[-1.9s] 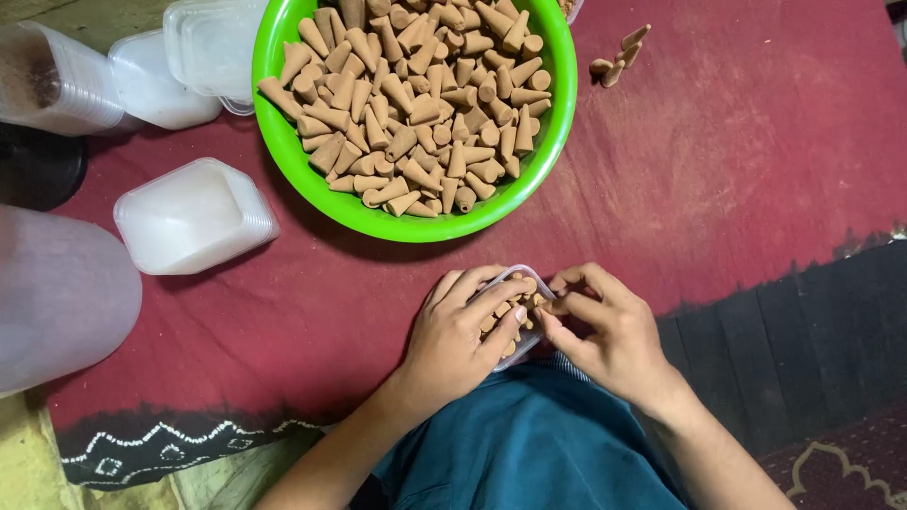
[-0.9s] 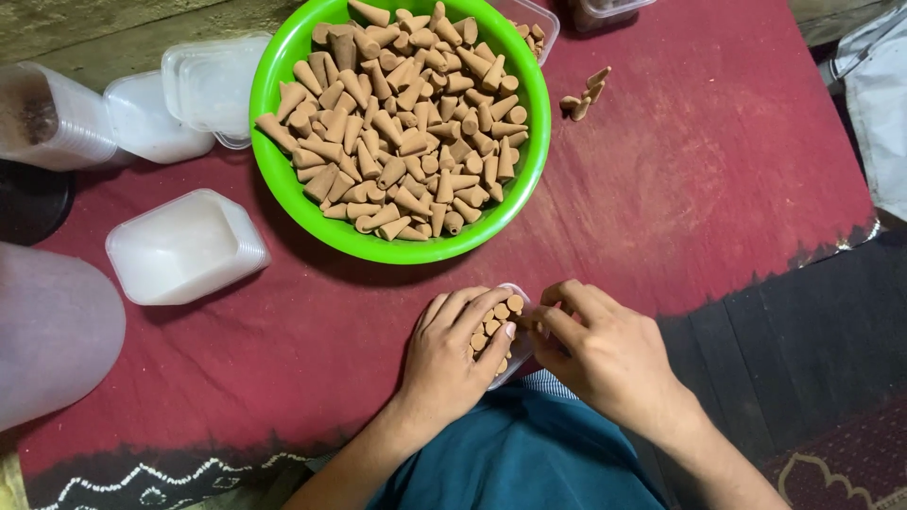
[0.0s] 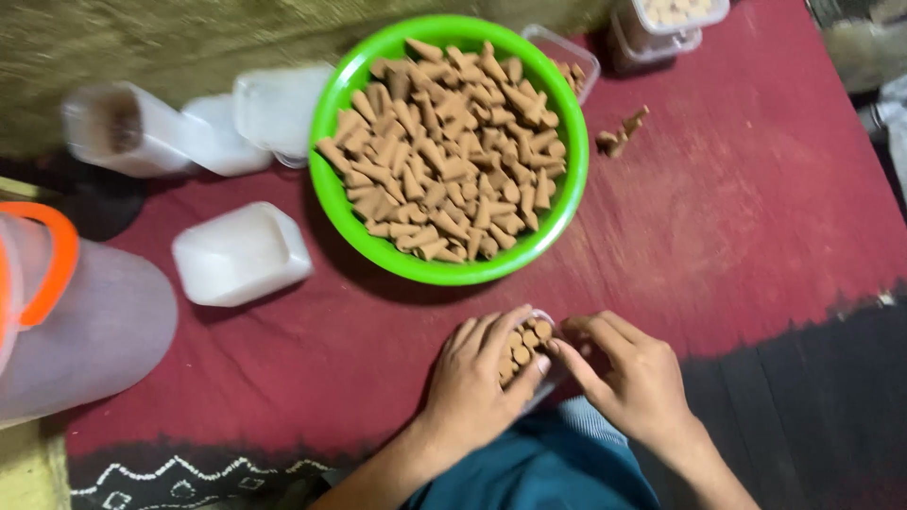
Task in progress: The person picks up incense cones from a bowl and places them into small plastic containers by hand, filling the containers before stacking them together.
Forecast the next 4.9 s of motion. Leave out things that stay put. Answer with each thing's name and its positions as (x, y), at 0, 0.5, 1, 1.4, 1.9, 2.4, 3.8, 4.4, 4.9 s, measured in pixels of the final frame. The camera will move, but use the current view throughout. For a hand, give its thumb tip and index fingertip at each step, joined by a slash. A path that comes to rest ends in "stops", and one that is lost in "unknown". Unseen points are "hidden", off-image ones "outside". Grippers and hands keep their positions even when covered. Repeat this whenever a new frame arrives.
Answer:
small clear plastic container of incense cones: (526, 357) (525, 364) (533, 362) (523, 358) (518, 355) (498, 346) (494, 335) stops
left hand: (544, 359)/(529, 308) (535, 368)/(518, 306) (551, 362)/(529, 302) (534, 356)/(529, 303) (521, 350)/(530, 304) (503, 339)/(506, 306) (500, 324)/(497, 294) (498, 325)/(498, 299) (500, 311)/(490, 280)
right hand: (553, 348)/(563, 333) (537, 334)/(547, 334) (535, 334)/(541, 321) (532, 326)/(528, 310) (537, 128)/(549, 114) (510, 106)/(522, 105) (510, 326)/(517, 318) (512, 335)/(510, 318) (517, 340)/(504, 318)

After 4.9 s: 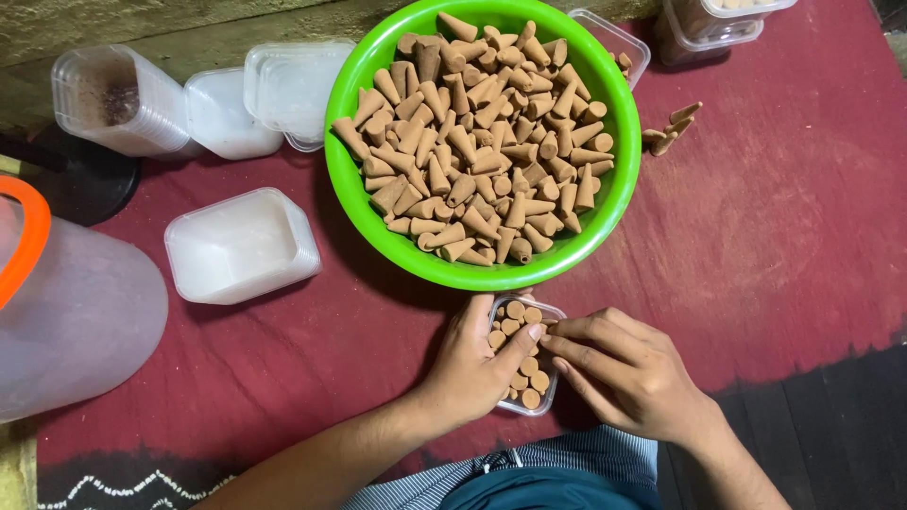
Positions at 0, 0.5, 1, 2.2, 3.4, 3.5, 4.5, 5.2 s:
small clear plastic container of incense cones: (522, 354) (520, 364) (497, 392) (524, 375) (517, 379) (517, 378) (530, 386) (528, 385)
brown incense cone: hidden hidden hidden (563, 350) (536, 390) (539, 391) (540, 410) (527, 347)
left hand: (536, 327)/(524, 291) (531, 333)/(534, 308) (503, 346)/(527, 331) (501, 344)/(516, 329) (502, 372)/(514, 349) (505, 383)/(516, 350) (505, 389)/(522, 355) (502, 395)/(512, 381)
right hand: (559, 362)/(544, 336) (572, 333)/(570, 318) (511, 161)/(515, 141) (571, 369)/(582, 354) (547, 412)/(546, 390) (550, 411)/(561, 397) (547, 437)/(566, 413) (530, 362)/(538, 340)

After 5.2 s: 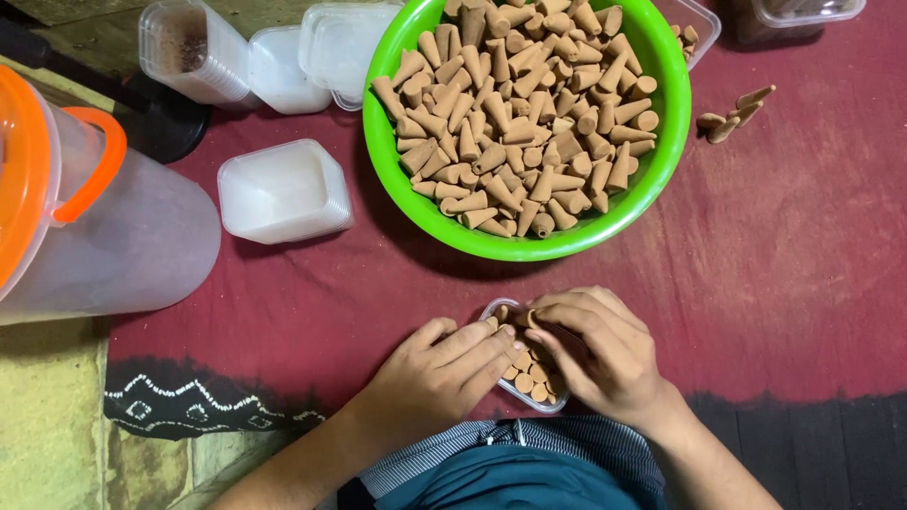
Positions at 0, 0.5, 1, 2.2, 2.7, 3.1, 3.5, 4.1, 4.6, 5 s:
brown incense cone: (529, 319) (511, 320) (502, 316) hidden hidden hidden hidden hidden hidden hidden
left hand: (496, 361)/(510, 351) (495, 363)/(511, 352) (494, 363)/(506, 357) (469, 357)/(511, 345) (483, 365)/(514, 339) (486, 365)/(519, 339) (489, 369)/(516, 341) (486, 367)/(512, 340) (477, 360)/(510, 337) (486, 361)/(514, 335)
right hand: (529, 334)/(540, 314) (532, 344)/(518, 316) (526, 334)/(499, 310) (553, 332)/(520, 312) (573, 324)/(539, 287) (666, 145)/(661, 111) (559, 97)/(517, 68) (456, 68)/(451, 43) (501, 215)/(501, 214) (538, 333)/(524, 314)

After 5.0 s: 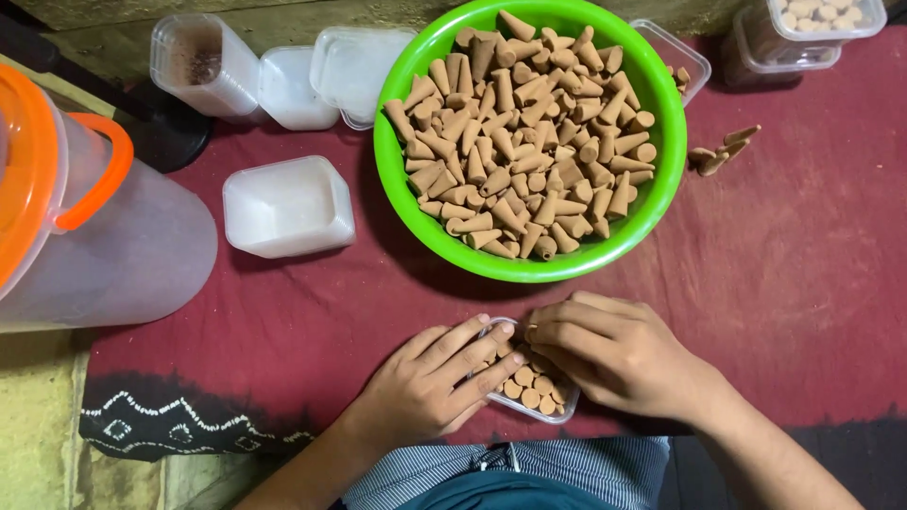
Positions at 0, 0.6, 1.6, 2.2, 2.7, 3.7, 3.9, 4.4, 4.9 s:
small clear plastic container of incense cones: (529, 371) (522, 371) (519, 371) (515, 371) (519, 371) (528, 383) (529, 394) stops
left hand: (490, 381)/(518, 355) (491, 381)/(514, 354) (484, 379)/(509, 363) (487, 374)/(503, 362) (482, 377)/(506, 353) (484, 365)/(489, 350) (495, 350)/(499, 342) (523, 415)/(507, 370) (547, 454)/(502, 395)
right hand: (544, 354)/(531, 335) (539, 354)/(536, 341) (546, 352)/(530, 336) (559, 348)/(516, 328) (578, 374)/(533, 341) (534, 396)/(518, 335) (549, 415)/(541, 354) (560, 424)/(547, 353) (564, 450)/(552, 357)

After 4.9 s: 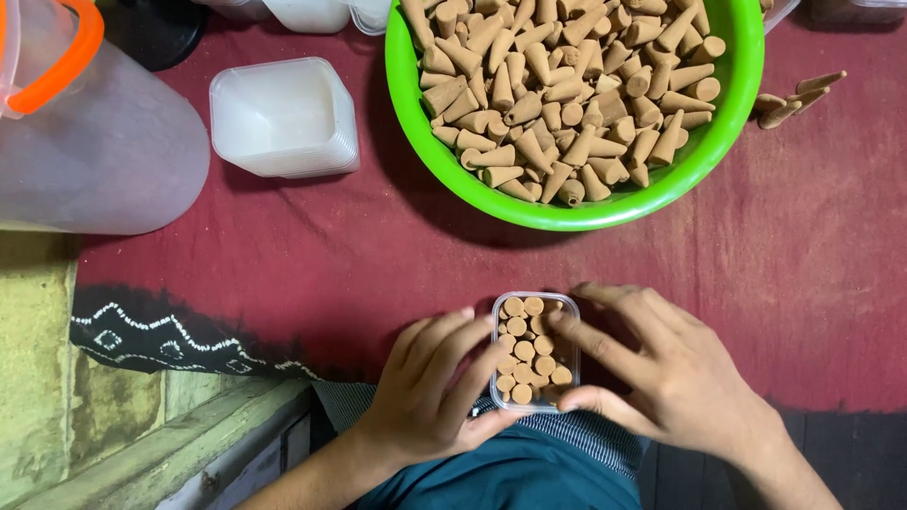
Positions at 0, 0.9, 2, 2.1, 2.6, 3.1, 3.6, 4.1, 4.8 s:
small clear plastic container of incense cones: (534, 353) (536, 358) (522, 351) (524, 350) (527, 355) (489, 336) (484, 319) (488, 317) (473, 304)
brown incense cone: hidden hidden hidden hidden hidden hidden (586, 309) (538, 302) (512, 299)
left hand: (539, 410)/(500, 346) (554, 426)/(538, 338) (502, 407)/(544, 317) (527, 420)/(546, 314) (510, 408)/(549, 326) (451, 383)/(512, 315) (490, 380)/(508, 328) (512, 342)/(516, 309) (510, 331)/(499, 318)
right hand: (558, 408)/(558, 313) (556, 392)/(560, 316) (593, 119)/(582, 76) (553, 81)/(538, 40) (467, 16)/outside outside (595, 322)/(612, 300) (547, 317)/(560, 303) (527, 328)/(515, 299)

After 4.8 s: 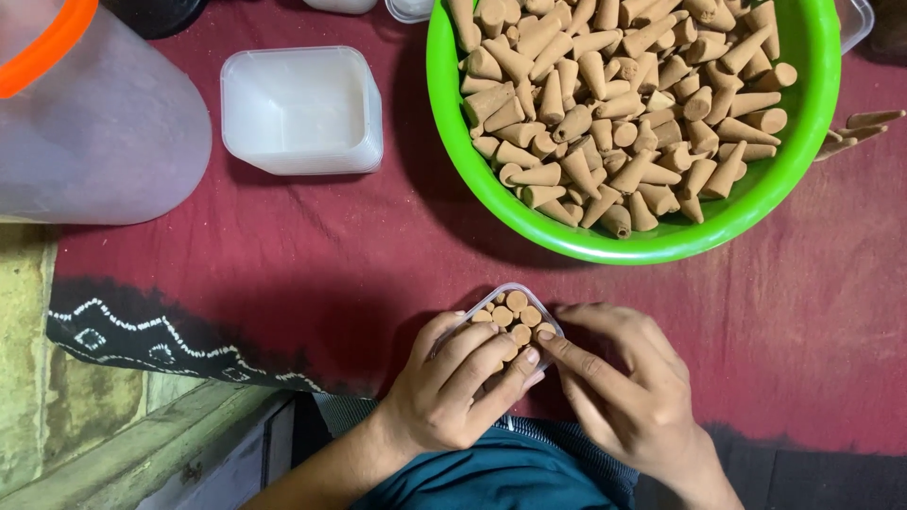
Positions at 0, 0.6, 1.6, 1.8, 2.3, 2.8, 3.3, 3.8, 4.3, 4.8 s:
small clear plastic container of incense cones: (502, 336) (501, 342) (489, 356) (497, 356) (566, 480) outside outside outside outside outside
left hand: (540, 367)/(531, 354) (530, 387)/(520, 363) (470, 376)/(440, 300) (534, 436)/(455, 327) outside/(514, 374) outside outside outside outside outside
right hand: (558, 366)/(548, 334) (541, 366)/(545, 348) (528, 340)/(534, 318) (556, 317)/(536, 293) outside/(641, 466) outside outside outside outside outside/(646, 507)

